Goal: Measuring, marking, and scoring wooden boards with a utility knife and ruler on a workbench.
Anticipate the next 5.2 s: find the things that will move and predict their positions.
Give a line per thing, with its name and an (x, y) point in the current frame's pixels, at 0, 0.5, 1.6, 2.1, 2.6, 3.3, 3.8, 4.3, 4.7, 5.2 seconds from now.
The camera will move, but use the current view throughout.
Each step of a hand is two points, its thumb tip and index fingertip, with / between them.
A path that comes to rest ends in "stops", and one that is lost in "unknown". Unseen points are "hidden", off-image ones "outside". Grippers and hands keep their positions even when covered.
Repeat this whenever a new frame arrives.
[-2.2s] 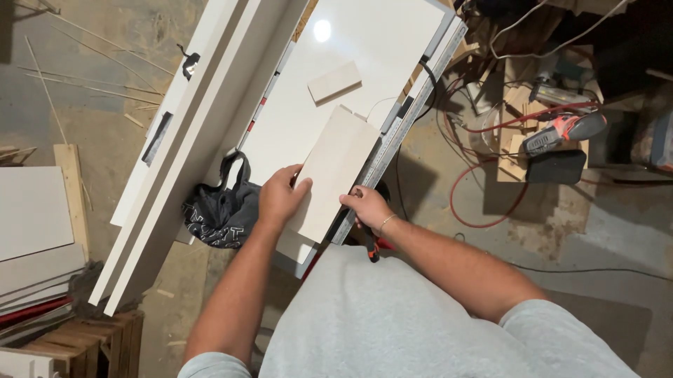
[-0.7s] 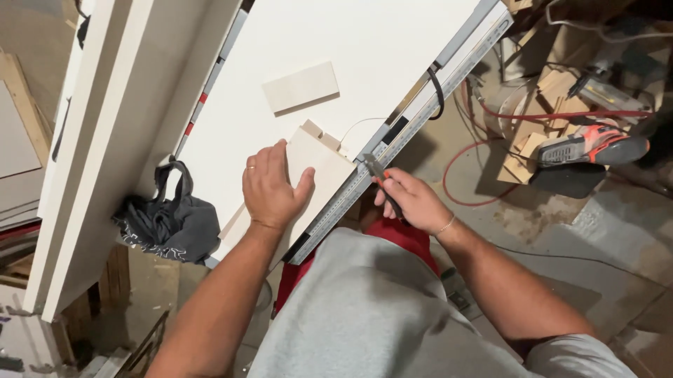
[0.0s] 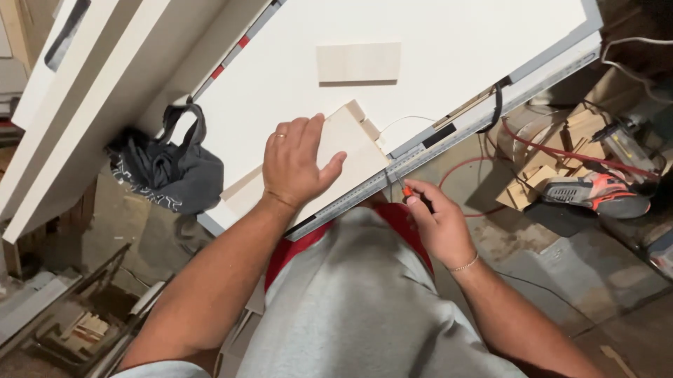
black and orange utility knife: (416, 197) (411, 196) (411, 186) (411, 200) (405, 182) (404, 180) (403, 181) (384, 206) stops
wide pale wooden board: (326, 166) (321, 165) (326, 172) (335, 169) (332, 174) (330, 173) (343, 174) (323, 185) (325, 190) (325, 191)
left hand: (343, 153)/(320, 118) (343, 153)/(321, 117) (345, 154)/(322, 118) (348, 155)/(327, 119) (348, 157)/(329, 120) (346, 156)/(328, 119) (375, 200)/(347, 130) (341, 210)/(343, 160) stops
right hand: (413, 198)/(406, 179) (418, 197)/(410, 182) (408, 187)/(405, 174) (415, 180)/(403, 177) (400, 183)/(396, 172) (401, 181)/(397, 172) (403, 185)/(400, 173) (374, 207)/(375, 190) (379, 208)/(383, 193) (377, 210)/(380, 194)

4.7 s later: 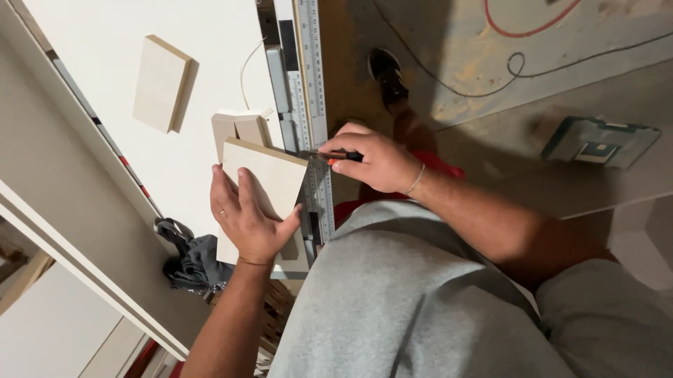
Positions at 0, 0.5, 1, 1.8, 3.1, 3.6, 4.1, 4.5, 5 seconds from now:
black and orange utility knife: (345, 156) (342, 157) (346, 159) (347, 165) (340, 175) (341, 163) (383, 155) (400, 162) (313, 112)
left hand: (304, 203)/(244, 169) (305, 200)/(243, 168) (307, 201)/(243, 169) (305, 202)/(244, 170) (305, 205)/(245, 173) (305, 207)/(245, 175) (298, 194)/(227, 171) (294, 182)/(215, 164) (260, 198)/(209, 186)
right hand: (331, 165)/(321, 149) (333, 168)/(320, 152) (337, 169)/(323, 154) (338, 175)/(326, 160) (325, 187)/(312, 155) (332, 164)/(331, 161) (360, 127)/(353, 127) (384, 150)/(384, 134) (305, 128)/(299, 109)

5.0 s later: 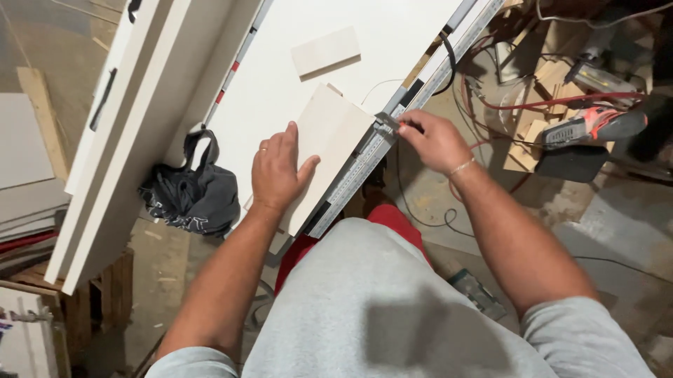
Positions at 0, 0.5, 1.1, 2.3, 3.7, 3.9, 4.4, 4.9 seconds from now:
black and orange utility knife: (410, 127) (408, 114) (409, 128) (394, 151) (371, 187) (366, 190) (352, 208) (334, 227)
right hand: (401, 132)/(399, 121) (398, 114)/(390, 105) (394, 125)/(387, 115) (378, 124)/(373, 132) (357, 159)/(356, 159) (351, 166)/(350, 161) (337, 187)/(335, 187) (318, 212)/(317, 206)

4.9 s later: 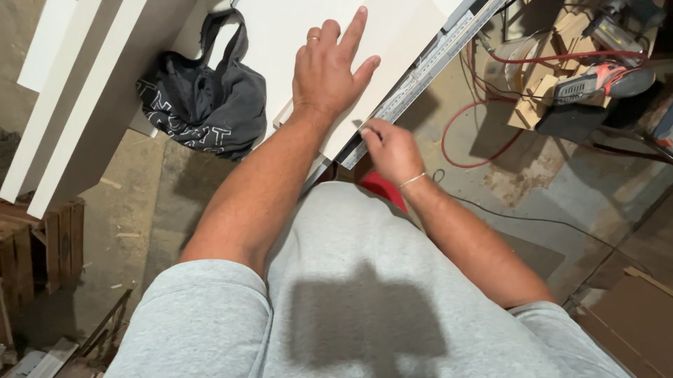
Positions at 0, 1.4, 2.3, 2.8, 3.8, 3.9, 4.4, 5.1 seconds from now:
black and orange utility knife: (381, 150) (474, 37) (469, 49) (460, 71) (426, 103) (410, 121) (416, 115) (386, 149)
right hand: (365, 130)/(361, 126) (455, 18)/(453, 25) (454, 22)/(458, 43) (445, 31)/(455, 53) (412, 65)/(405, 77) (391, 92)/(385, 95) (399, 81)/(392, 94) (368, 119)/(365, 128)

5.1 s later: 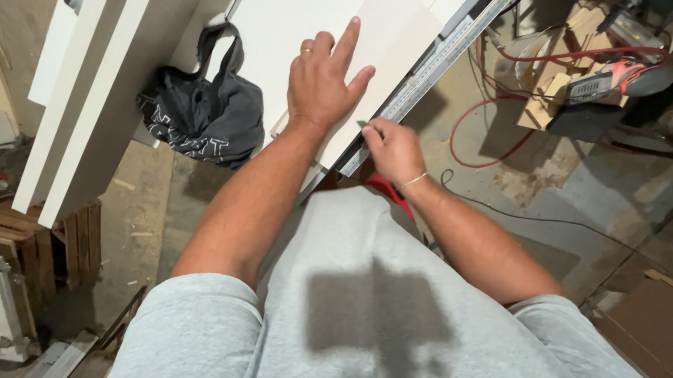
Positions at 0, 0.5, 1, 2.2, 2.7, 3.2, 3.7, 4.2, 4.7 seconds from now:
black and orange utility knife: (385, 158) (372, 170) (370, 208) (466, 42) (465, 48) (463, 60) (443, 86) (416, 117) (390, 145)
right hand: (367, 128)/(364, 136) (355, 143)/(350, 151) (346, 193)/(345, 202) (455, 27)/(457, 42) (453, 26)/(459, 41) (449, 34)/(453, 51) (429, 56)/(432, 73) (402, 88)/(398, 98) (377, 119)/(376, 126)

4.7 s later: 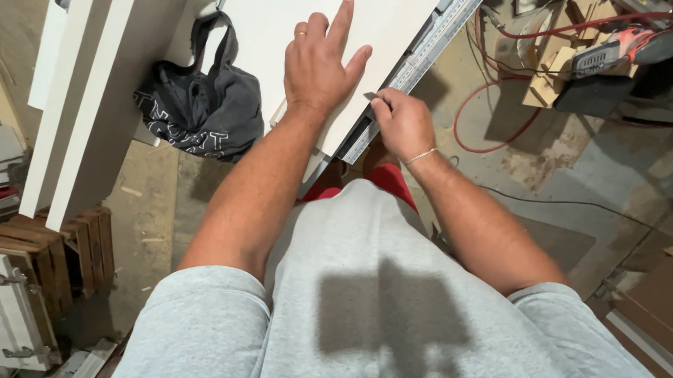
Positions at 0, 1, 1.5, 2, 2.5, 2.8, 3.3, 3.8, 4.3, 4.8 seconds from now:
black and orange utility knife: (392, 126) (418, 190) (465, 97) outside outside stops
wide pale wooden board: (368, 55) (361, 55) (357, 57) (363, 50) (363, 50) (363, 50) (369, 53) outside outside outside
left hand: (367, 48)/outside (368, 47)/outside (372, 50)/outside (379, 64)/(347, 23) (380, 106)/(339, 48) (378, 107)/(339, 49) (377, 112)/(345, 46) (412, 24)/outside (373, 91)/(335, 51) (377, 86)/(353, 47)
right hand: (377, 101)/(376, 108) (415, 159)/(418, 163) (448, 108)/(459, 93) outside outside (468, 17)/(468, 14) outside outside outside outside

